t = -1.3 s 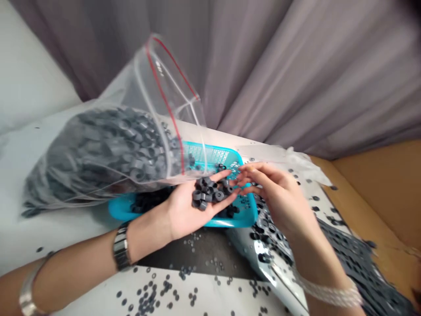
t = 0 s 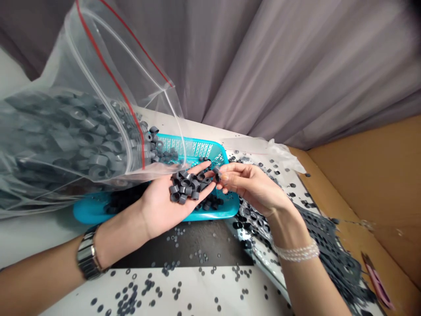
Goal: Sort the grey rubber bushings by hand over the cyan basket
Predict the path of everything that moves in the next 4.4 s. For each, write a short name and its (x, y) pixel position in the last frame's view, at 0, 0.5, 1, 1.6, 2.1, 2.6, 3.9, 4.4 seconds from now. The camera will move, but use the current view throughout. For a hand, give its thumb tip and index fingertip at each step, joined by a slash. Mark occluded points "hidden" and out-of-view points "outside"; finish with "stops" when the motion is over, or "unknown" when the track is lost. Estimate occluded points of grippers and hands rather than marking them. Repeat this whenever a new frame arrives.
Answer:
right hand: (222, 176)/(219, 174) (224, 176)/(218, 170) (226, 173)/(216, 167) (229, 165)/(230, 172) (221, 176)/(218, 172) (220, 171)/(210, 173) (224, 174)/(220, 165) (223, 171)/(222, 174)

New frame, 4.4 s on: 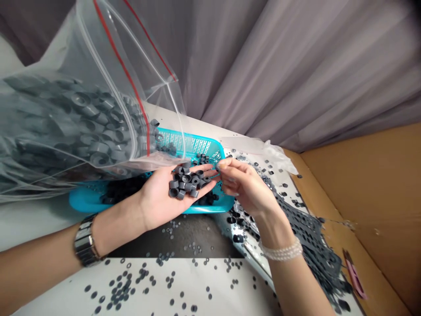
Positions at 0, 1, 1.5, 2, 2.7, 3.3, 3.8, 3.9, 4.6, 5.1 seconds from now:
handful of grey rubber bushings: (185, 182) (183, 180) (183, 179) (182, 178) (182, 179) (187, 184) (188, 183) (188, 183) (182, 172) (182, 177)
grey rubber bushing: hidden hidden hidden hidden hidden hidden hidden hidden (182, 214) (176, 242)
left hand: (190, 163)/(205, 158) (185, 163)/(202, 159) (183, 160)/(202, 158) (184, 162)/(201, 156) (181, 161)/(200, 154) (183, 159)/(203, 157) (187, 163)/(202, 155) (187, 165)/(201, 154) (183, 160)/(203, 152) (184, 163)/(201, 160)
right hand: (221, 167)/(220, 170) (216, 175)/(209, 171) (231, 162)/(236, 168) (230, 160)/(224, 162) (209, 182)/(207, 176) (209, 177)/(208, 174) (250, 125)/(235, 134) (235, 78)/(205, 93) (175, 219)/(178, 218) (179, 238)/(168, 225)

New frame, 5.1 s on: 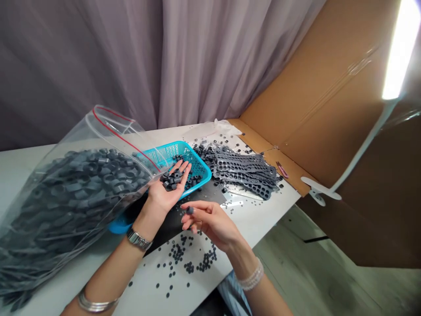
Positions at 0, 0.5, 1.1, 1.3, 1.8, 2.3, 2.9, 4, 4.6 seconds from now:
grey rubber bushing: (190, 211) (200, 197) hidden hidden hidden hidden hidden hidden hidden
left hand: (168, 170)/(178, 161) (167, 169)/(179, 162) (166, 169)/(175, 159) (168, 168)/(179, 160) (168, 168)/(177, 159) (166, 169)/(177, 160) (163, 170)/(173, 160) (166, 168)/(176, 160) (181, 170)/(181, 169)
right hand: (191, 207)/(181, 208) (202, 204)/(195, 187) (177, 113)/(162, 105) (189, 144)/(181, 141) (183, 167)/(181, 167) (194, 158)/(193, 157) (201, 159)/(194, 155) (196, 162)/(192, 157) (197, 164)/(194, 149)

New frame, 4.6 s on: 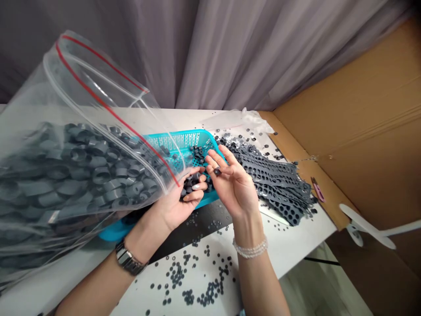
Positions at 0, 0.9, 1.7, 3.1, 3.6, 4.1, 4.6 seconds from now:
left hand: (198, 170)/(200, 170) (211, 171)/(208, 172) (212, 170)/(206, 175) (208, 168)/(205, 172) (207, 171)/(207, 170) (201, 169)/(203, 170) (196, 168)/(195, 170)
right hand: (223, 169)/(222, 147) (211, 165)/(211, 147) (211, 168)/(208, 169) (235, 157)/(231, 165) (212, 168)/(207, 157) (212, 169)/(208, 164) (203, 176)/(196, 169)

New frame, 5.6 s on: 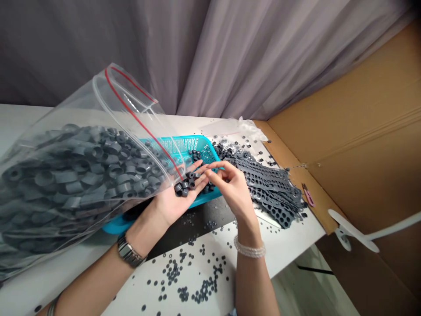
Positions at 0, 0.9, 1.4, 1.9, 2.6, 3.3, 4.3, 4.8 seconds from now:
left hand: (185, 166)/(198, 159) (187, 168)/(197, 163) (185, 166)/(203, 164) (184, 165)/(201, 164) (183, 167)/(201, 162) (182, 170)/(189, 163) (182, 168)/(197, 161) (184, 167)/(197, 157)
right hand: (211, 170)/(210, 172) (206, 179)/(200, 171) (237, 163)/(229, 161) (235, 165)/(232, 167) (220, 176)/(214, 160) (207, 176)/(209, 160) (225, 167)/(224, 178) (198, 176)/(196, 172)

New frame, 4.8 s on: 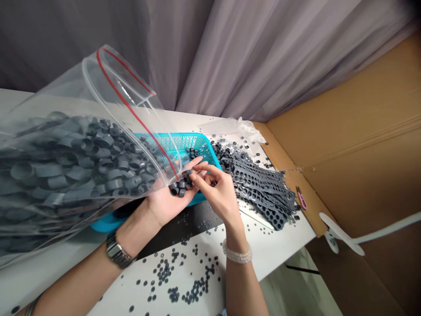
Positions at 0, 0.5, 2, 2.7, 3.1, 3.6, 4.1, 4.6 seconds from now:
right hand: (194, 174)/(193, 171) (204, 173)/(202, 168) (228, 165)/(220, 171) (201, 177)/(199, 182) (206, 172)/(202, 169) (204, 176)/(200, 172) (201, 175)/(199, 170) (231, 160)/(223, 162)

